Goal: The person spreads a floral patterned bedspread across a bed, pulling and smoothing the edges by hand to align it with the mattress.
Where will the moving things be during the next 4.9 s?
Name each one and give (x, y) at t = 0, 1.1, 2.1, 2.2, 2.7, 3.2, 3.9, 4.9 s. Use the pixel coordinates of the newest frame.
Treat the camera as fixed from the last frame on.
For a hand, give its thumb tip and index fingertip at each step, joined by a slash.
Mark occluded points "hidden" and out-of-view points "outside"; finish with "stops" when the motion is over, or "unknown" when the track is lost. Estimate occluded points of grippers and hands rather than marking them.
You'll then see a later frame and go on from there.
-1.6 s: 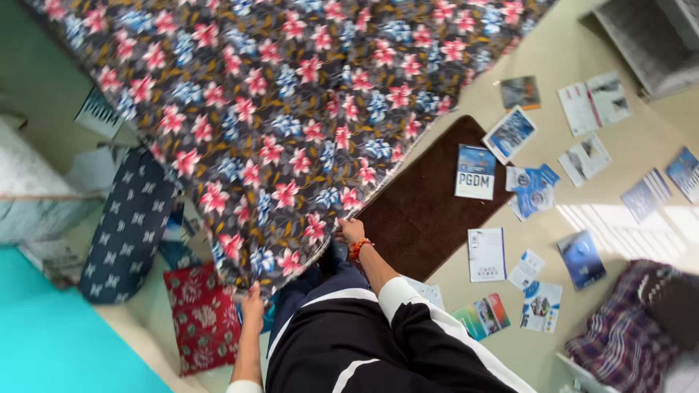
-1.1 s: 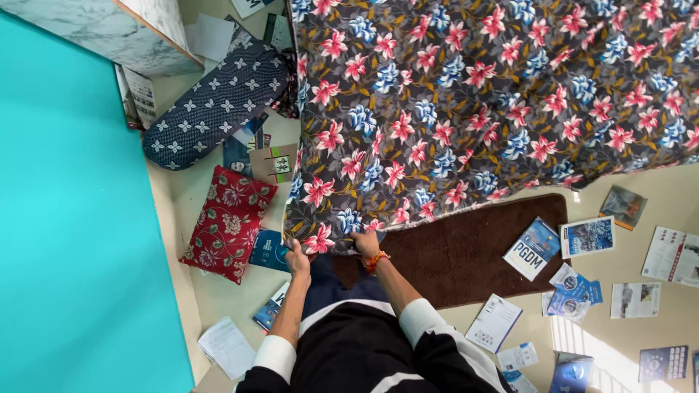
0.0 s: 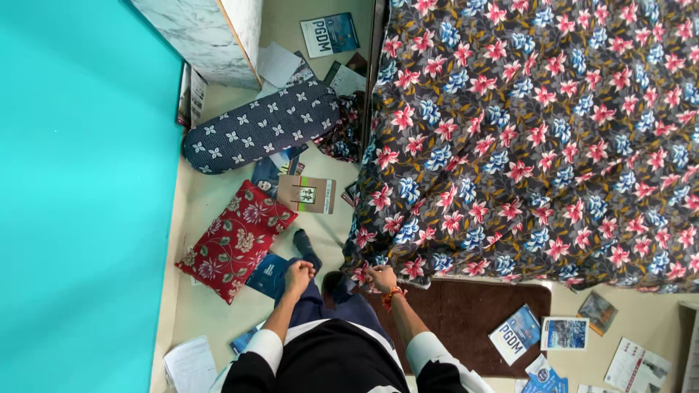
floral patterned bedspread: (524, 142) (525, 108) (525, 108) (525, 108) (525, 108) (525, 108) outside outside
left hand: (311, 264)/(317, 263) (291, 99)/(302, 108) outside outside outside outside outside outside
right hand: (365, 265)/(364, 270) (353, 101)/(342, 102) outside outside outside outside outside outside

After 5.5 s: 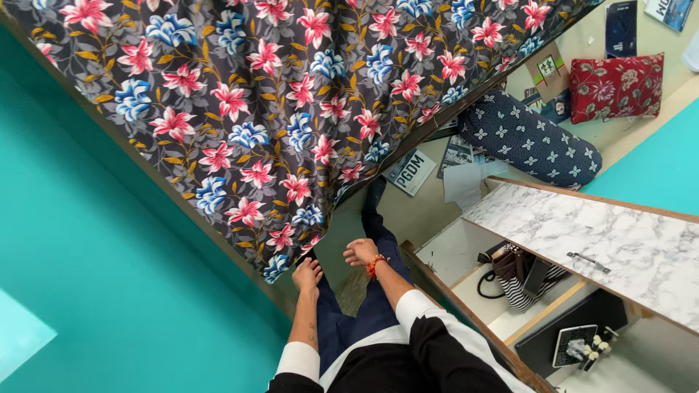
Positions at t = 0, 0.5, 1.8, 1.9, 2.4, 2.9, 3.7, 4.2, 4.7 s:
floral patterned bedspread: (284, 98) (309, 76) outside outside outside outside outside outside outside
left hand: (308, 254)/(312, 253) (351, 175)/(359, 176) (408, 187)/(410, 194) (414, 183)/(416, 189) (462, 155)/(459, 158) (520, 150)/(515, 151) (590, 65)/(586, 68) (570, 35)/(570, 37) (533, 51)/(534, 54)
right hand: (348, 244)/(344, 246) (399, 150)/(397, 148) (452, 175)/(449, 178) (459, 177)/(455, 182) (507, 204)/(500, 207) (556, 168)/(549, 171) (630, 85)/(621, 90) (636, 24)/(626, 28) outside/(606, 1)

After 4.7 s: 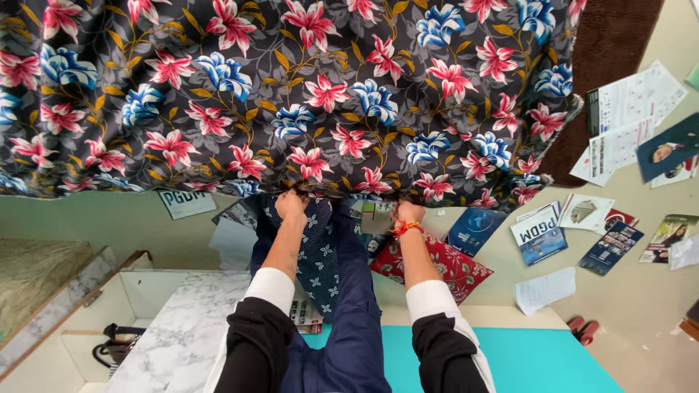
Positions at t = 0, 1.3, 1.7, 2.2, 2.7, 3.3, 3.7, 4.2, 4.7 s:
floral patterned bedspread: (273, 93) (307, 19) (307, 19) (331, 55) (383, 88) outside stops
left hand: (291, 186)/(293, 189) (409, 222)/(406, 226) (472, 212)/(465, 210) (478, 191)/(479, 200) (471, 205)/(465, 212) (534, 221)/(524, 225) outside (674, 50)/(661, 57) outside
right hand: (400, 193)/(397, 196) (447, 269)/(443, 266) (498, 238)/(498, 234) (527, 194)/(526, 189) (527, 127)/(541, 115) (593, 158)/(587, 159) outside outside outside

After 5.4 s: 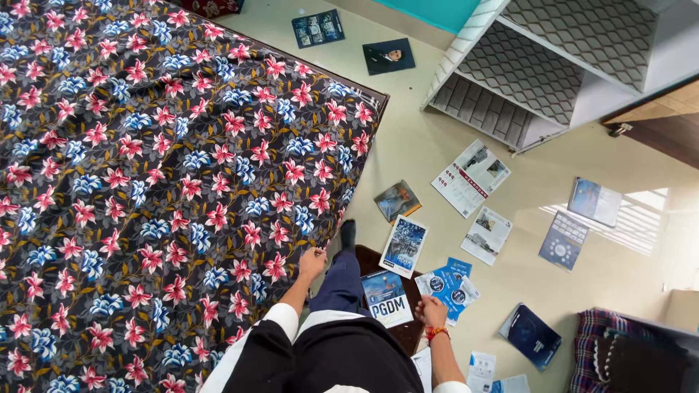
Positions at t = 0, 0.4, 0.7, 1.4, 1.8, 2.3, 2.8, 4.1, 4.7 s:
floral patterned bedspread: (158, 196) (158, 196) (158, 196) (306, 169) (300, 159) (293, 165) (285, 167) (309, 156) outside
left hand: (327, 251)/(325, 250) (354, 188)/(356, 193) (361, 133)/(363, 134) (382, 133)/(384, 128) (396, 110)/(402, 111) (400, 100)/(404, 100) (399, 88)/(404, 85) (393, 123)/(407, 127) (414, 90)/(410, 106)
right hand: (421, 291)/(420, 291) (409, 179)/(411, 184) (402, 114)/(404, 117) (371, 111)/(371, 109) (381, 100)/(383, 97) (381, 90)/(384, 84) (382, 95)/(384, 94) (394, 90)/(396, 86) (409, 71)/(409, 74)

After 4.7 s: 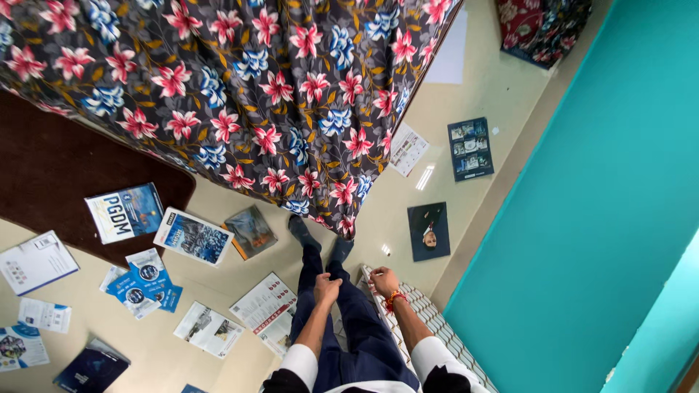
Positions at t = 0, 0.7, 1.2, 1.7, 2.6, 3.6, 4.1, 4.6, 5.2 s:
floral patterned bedspread: (257, 82) (257, 82) (257, 82) (257, 82) (261, 104) (246, 113) (246, 115) (232, 106) (191, 71)
left hand: (343, 277)/(328, 270) (305, 281)/(299, 277) (313, 281)/(311, 279) (287, 240)/(290, 239) (295, 211)/(292, 221) (272, 179)/(267, 191) (266, 186)/(275, 185) (267, 199)/(266, 205) (130, 112)/(142, 124)
right hand: (368, 273)/(367, 271) (391, 276)/(388, 273) (402, 281)/(398, 279) (367, 241)/(358, 241) (356, 235)/(357, 236) (324, 209)/(319, 213) (328, 223)/(331, 219) (329, 217)/(333, 230) (238, 163)/(226, 167)

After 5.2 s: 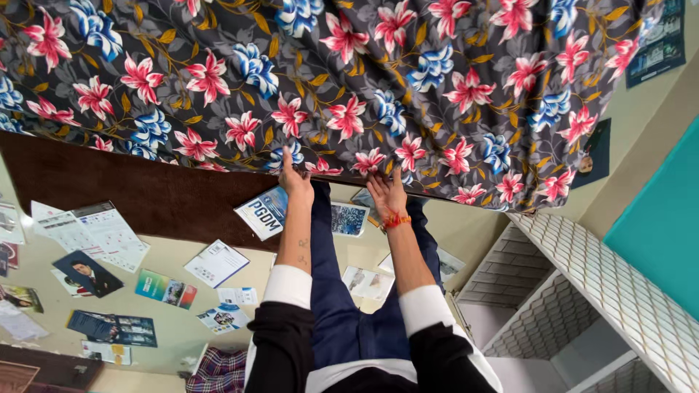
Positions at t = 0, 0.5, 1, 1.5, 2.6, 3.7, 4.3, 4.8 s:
floral patterned bedspread: (333, 82) (188, 11) (263, 54) (63, 21) outside outside hidden hidden
left hand: (283, 150)/(291, 154) (285, 151)/(288, 154) (287, 174)/(293, 179) (189, 160)/(185, 156) (113, 128)/(130, 119) outside outside outside
right hand: (398, 171)/(380, 174) (397, 170)/(390, 166) (393, 178)/(393, 177) (310, 182)/(301, 186) (280, 167)/(286, 160) (114, 101)/(111, 95) (106, 123)/(110, 120) (87, 111)/(91, 109)

